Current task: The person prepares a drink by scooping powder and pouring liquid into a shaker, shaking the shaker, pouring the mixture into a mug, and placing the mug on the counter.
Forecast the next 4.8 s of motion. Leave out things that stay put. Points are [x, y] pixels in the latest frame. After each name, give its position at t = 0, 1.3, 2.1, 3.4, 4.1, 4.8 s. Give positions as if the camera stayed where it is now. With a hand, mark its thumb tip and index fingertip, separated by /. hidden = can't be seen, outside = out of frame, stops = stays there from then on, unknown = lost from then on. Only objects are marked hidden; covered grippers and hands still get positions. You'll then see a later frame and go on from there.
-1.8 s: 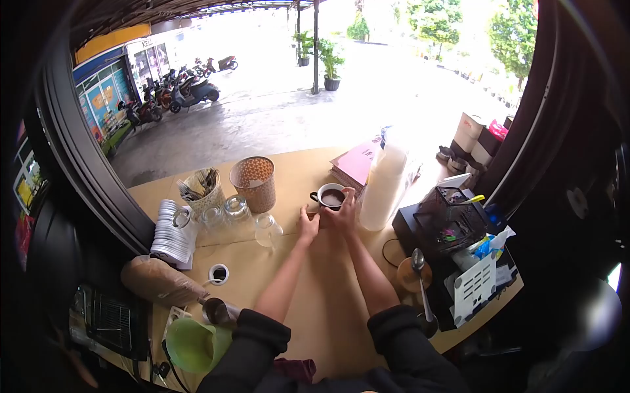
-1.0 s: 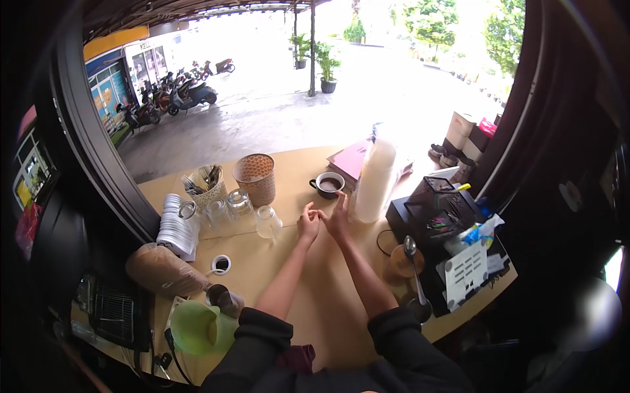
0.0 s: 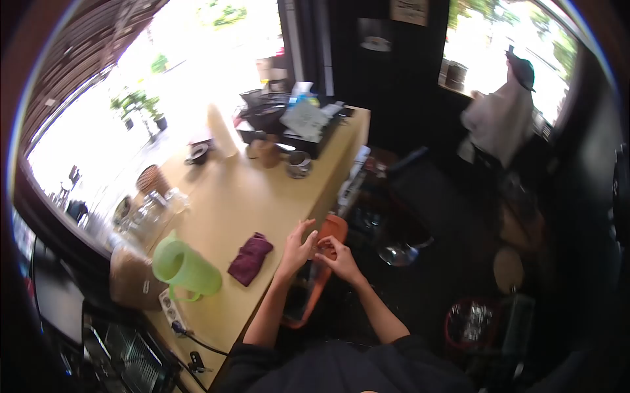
left hand: [316, 232]/[313, 220] [433, 383]/[430, 379] outside outside outside unknown
right hand: [317, 255]/[322, 243] outside outside outside unknown

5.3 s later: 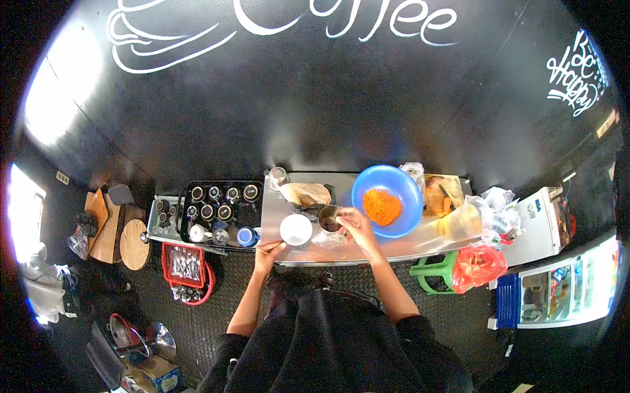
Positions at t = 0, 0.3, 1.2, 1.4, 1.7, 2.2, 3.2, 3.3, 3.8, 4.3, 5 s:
steel shaker cup: [331, 219] [329, 219] [328, 221] [324, 222] [321, 221] [323, 222] [312, 223] [313, 222] [312, 222] [317, 219] [319, 218]
right hand: [338, 220]/[335, 215] [323, 236]/[334, 200] [324, 236]/[331, 207] [322, 235]/[327, 206] [319, 235]/[323, 206] [321, 238]/[323, 207] [314, 239]/[308, 209] [315, 239]/[307, 210] [315, 231]/[303, 209] [310, 225]/[300, 210] [302, 224]/[296, 213]

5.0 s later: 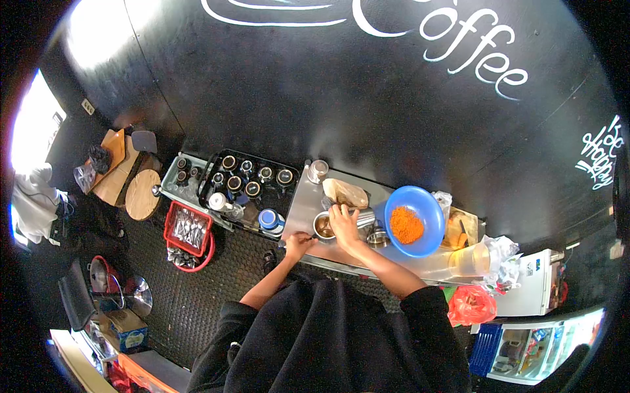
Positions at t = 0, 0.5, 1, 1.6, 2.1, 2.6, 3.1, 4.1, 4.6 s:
right hand: [335, 221]/[333, 209] [329, 219]/[329, 213] [326, 226]/[327, 217] [327, 222]/[326, 215] [334, 225]/[330, 213] [349, 231]/[344, 203] [355, 228]/[371, 204] [357, 241]/[383, 216] [364, 244]/[390, 222]

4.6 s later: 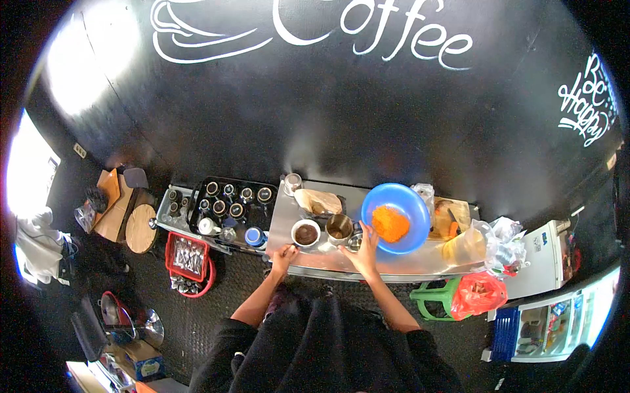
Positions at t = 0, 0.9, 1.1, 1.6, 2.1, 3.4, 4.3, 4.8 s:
black mug with white interior: [306, 234] [215, 248] [165, 283] [117, 353] [107, 392] hidden hidden hidden
left hand: [293, 246]/[297, 249] [202, 263]/[209, 268] [156, 298]/[164, 302] [124, 367]/[127, 363] outside unknown
right hand: [340, 247]/[362, 222] [234, 274]/[231, 227] [181, 300]/[168, 263] [127, 362]/[109, 342] [110, 391]/[98, 384] unknown

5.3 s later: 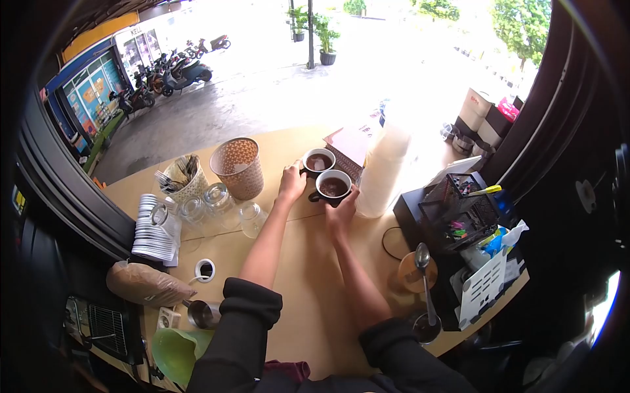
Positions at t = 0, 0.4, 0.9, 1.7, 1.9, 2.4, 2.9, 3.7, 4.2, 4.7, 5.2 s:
left hand: [304, 175]/[301, 161] [305, 173]/[299, 162] [313, 188]/[301, 171] [346, 329]/[346, 310] [350, 372]/[358, 363] outside outside outside unknown
right hand: [323, 199]/[355, 183] [331, 191]/[359, 169] [326, 199]/[355, 177] [336, 341]/[349, 324] [347, 380]/[356, 370] outside outside outside unknown

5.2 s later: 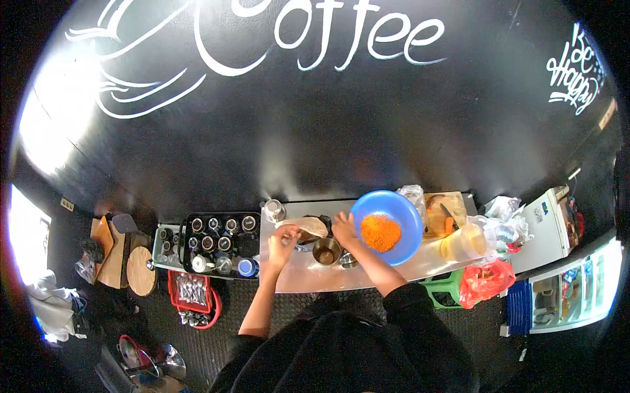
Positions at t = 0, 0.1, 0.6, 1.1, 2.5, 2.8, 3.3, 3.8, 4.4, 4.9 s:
metal spoon: hidden hidden [340, 228] [339, 220] [321, 225] [325, 215] [334, 212] [342, 210] [350, 224] [343, 249]
left hand: [296, 233]/[296, 227] [303, 234]/[305, 226] [305, 224]/[306, 220] [307, 221]/[306, 217] [286, 232]/[284, 222] [285, 229]/[283, 221] [306, 220]/[304, 209] [308, 217]/[309, 217] [305, 212]/[304, 212] [303, 217]/[303, 215]
right hand: [333, 230]/[336, 228] [334, 236]/[336, 232] [352, 222]/[351, 225] [348, 221]/[348, 221] [319, 221]/[324, 225] [326, 205]/[329, 211] [343, 199]/[344, 209] [353, 198]/[354, 209] [369, 214]/[367, 224] [349, 248]/[349, 247]

